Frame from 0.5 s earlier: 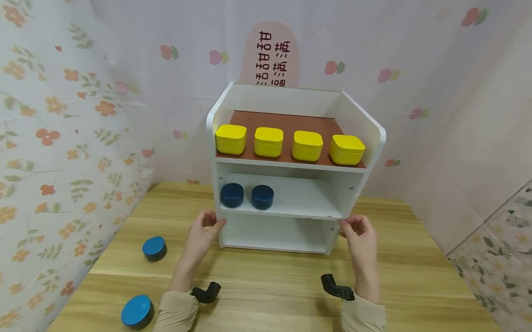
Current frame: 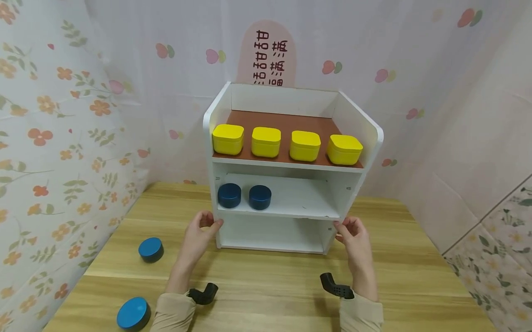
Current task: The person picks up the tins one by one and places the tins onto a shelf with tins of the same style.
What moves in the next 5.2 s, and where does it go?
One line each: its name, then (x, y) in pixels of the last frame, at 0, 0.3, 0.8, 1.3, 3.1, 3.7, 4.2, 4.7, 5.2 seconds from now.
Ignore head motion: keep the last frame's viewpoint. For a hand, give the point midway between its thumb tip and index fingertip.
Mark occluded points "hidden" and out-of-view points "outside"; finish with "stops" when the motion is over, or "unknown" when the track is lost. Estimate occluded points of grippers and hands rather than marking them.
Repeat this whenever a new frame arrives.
round blue tin: (133, 314) (133, 314) (133, 314) (133, 314) (136, 309) (151, 301) (181, 278) (222, 253) (259, 232)
left hand: (220, 220) (220, 220) (217, 221) (190, 229) (147, 307) (159, 297) (192, 275) (234, 255) (273, 236)

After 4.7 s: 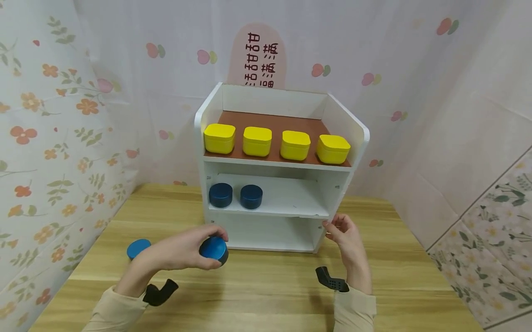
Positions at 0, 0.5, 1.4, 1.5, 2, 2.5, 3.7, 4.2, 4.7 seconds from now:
round blue tin: (214, 251) (251, 230) (286, 200) (287, 200) (287, 197) (285, 198) stops
left hand: (226, 254) (265, 234) (297, 204) (297, 203) (296, 201) (296, 201) (290, 206) (236, 229) (178, 249)

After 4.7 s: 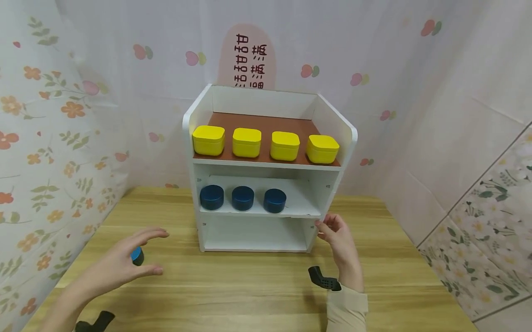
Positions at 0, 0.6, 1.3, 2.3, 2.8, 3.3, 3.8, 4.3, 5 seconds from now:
round blue tin: (136, 255) (136, 255) (130, 257) (149, 253) (178, 247) (215, 239) (243, 231) (278, 217) (302, 203)
left hand: (168, 252) (131, 260) (134, 255) (157, 252) (187, 248) (223, 242) (253, 236) (287, 221) (311, 206)

